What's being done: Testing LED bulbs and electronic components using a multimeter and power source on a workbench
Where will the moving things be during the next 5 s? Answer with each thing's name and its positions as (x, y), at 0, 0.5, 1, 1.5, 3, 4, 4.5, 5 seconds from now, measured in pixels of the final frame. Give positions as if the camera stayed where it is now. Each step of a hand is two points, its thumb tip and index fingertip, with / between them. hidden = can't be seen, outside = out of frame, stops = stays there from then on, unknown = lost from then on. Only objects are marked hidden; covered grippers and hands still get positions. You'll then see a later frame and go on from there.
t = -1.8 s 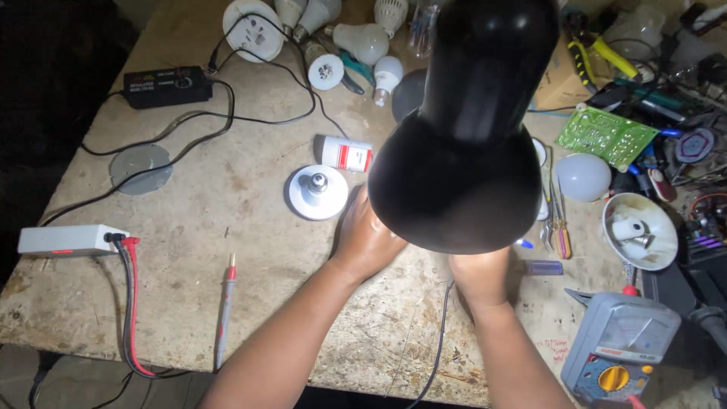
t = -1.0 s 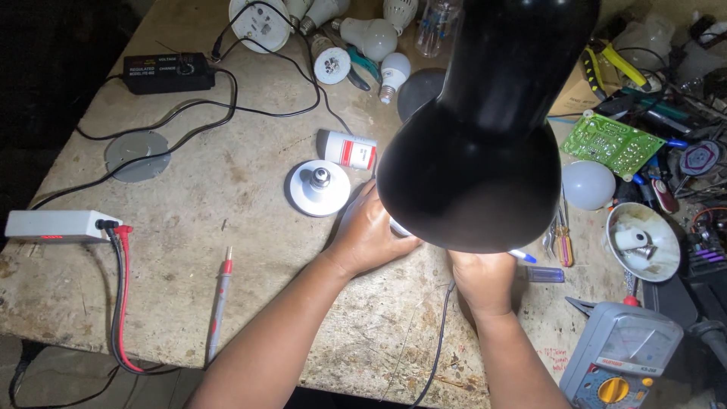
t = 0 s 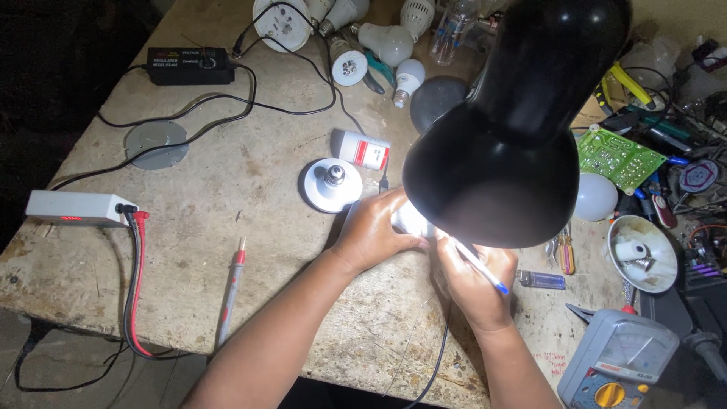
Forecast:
craft knife with blue cap: (475, 261) (472, 255) (471, 249) (474, 236) (455, 266) (452, 265) (464, 263) (466, 258)
left hand: (429, 245)/(424, 196) (426, 250)/(426, 194) (422, 252)/(414, 192) (421, 249)/(412, 197) (417, 250)/(424, 195) (417, 254)/(423, 199) (423, 261)/(424, 199) (427, 255)/(422, 197)
right hand: (448, 233)/(446, 243) (444, 231)/(440, 228) (441, 231)/(439, 230) (433, 216)/(441, 215) (426, 243)/(427, 236) (428, 245)/(427, 241) stops

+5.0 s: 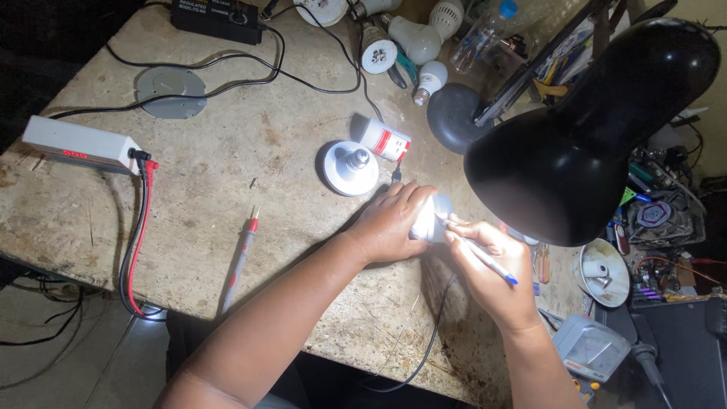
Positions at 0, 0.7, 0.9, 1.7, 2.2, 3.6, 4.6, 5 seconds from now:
craft knife with blue cap: (479, 253) (490, 240) (490, 236) (463, 254) (485, 239) (463, 260) (454, 267) (476, 262)
right hand: (448, 238)/(447, 234) (453, 229)/(457, 229) (457, 226)/(464, 227) (440, 232)/(445, 232) (454, 227)/(452, 224) (439, 240)/(442, 238) (436, 241)/(438, 239) (447, 244)/(450, 245)

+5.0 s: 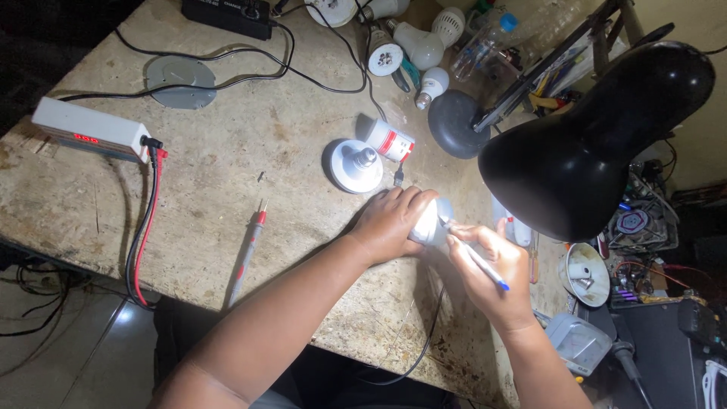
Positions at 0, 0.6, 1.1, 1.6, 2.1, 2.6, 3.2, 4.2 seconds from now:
white LED bulb with grey end: (431, 222) (427, 217) (433, 232) (432, 241) (430, 239) (433, 241) (430, 232) (430, 227)
craft knife with blue cap: (477, 259) (464, 254) (493, 262) (480, 288) (451, 292) (476, 293) (484, 246) (484, 246)
thin grey tool with black cord: hidden hidden hidden (490, 250) (490, 250) (490, 250) (490, 250) (459, 258)
left hand: (422, 248)/(434, 194) (418, 244)/(430, 192) (435, 238)/(437, 205) (424, 214)/(410, 228) (424, 222)/(413, 224) (424, 222)/(414, 225) (420, 211)/(421, 206) (422, 207)/(416, 206)
right hand: (450, 241)/(452, 242) (440, 233)/(443, 232) (462, 249)/(462, 243) (458, 272)/(458, 265) (441, 270)/(448, 265) (462, 289)/(454, 263) (482, 331)/(473, 278) (463, 262)/(451, 244)

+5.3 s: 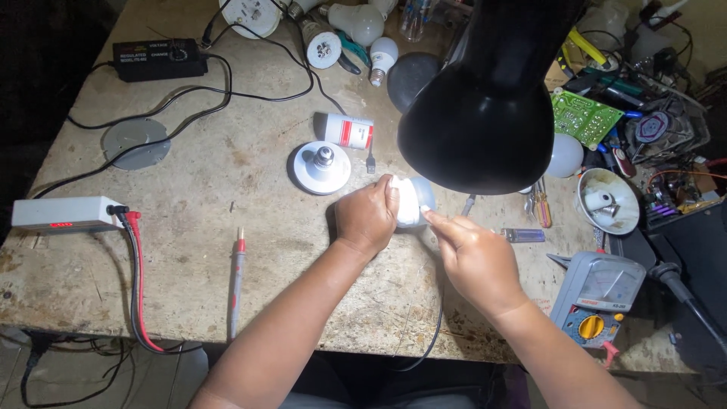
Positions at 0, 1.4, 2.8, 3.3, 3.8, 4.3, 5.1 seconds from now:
thin grey tool with black cord: (432, 229) (430, 226) (425, 226) (428, 220) stops
right hand: (438, 230)/(424, 219) (434, 228)/(423, 212) (438, 225)/(425, 211) (435, 222)/(426, 211) (432, 225)/(422, 210) (431, 222)/(420, 204) (429, 222)/(421, 204)

